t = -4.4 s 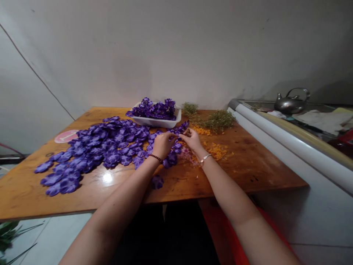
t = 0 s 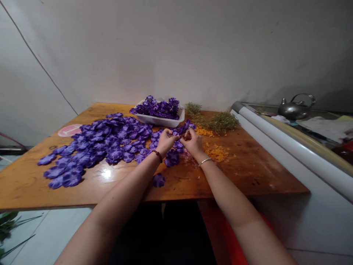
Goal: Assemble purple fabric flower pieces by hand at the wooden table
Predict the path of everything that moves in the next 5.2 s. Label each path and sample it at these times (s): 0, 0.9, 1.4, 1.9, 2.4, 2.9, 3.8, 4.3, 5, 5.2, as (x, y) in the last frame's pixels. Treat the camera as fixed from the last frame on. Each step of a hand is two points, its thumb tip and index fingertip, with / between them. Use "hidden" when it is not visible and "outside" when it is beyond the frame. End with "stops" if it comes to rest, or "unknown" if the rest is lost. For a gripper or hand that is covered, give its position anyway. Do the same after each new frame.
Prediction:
purple fabric flower sprig: (184, 130) (180, 131) (179, 131) (179, 131) (179, 134) (195, 129) (181, 135) (181, 135) (189, 132) (190, 132)
left hand: (179, 137)/(171, 134) (177, 134)/(174, 132) (177, 136)/(172, 132) (178, 136)/(172, 132) (177, 132)/(170, 130) (171, 157)/(173, 149) (179, 142)/(177, 139) (174, 143)/(176, 138) (177, 153)/(172, 142) (172, 140)/(171, 139)
right hand: (179, 137)/(186, 138) (180, 134)/(178, 135) (180, 135)/(176, 136) (179, 134)/(178, 138) (178, 133)/(182, 139) (193, 126)/(199, 129) (177, 142)/(186, 139) (177, 142)/(188, 140) (182, 134)/(193, 136) (183, 135)/(193, 135)

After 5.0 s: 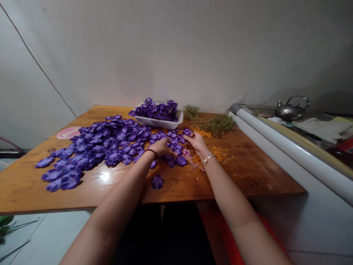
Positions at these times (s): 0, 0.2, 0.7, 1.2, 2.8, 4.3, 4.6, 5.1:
left hand: (175, 155)/(171, 144) (170, 142)/(170, 141) (170, 144)/(170, 146) (168, 140)/(168, 141) (178, 145)/(178, 147) (177, 135)/(177, 137) (178, 136)/(178, 137) (181, 134)/(178, 137)

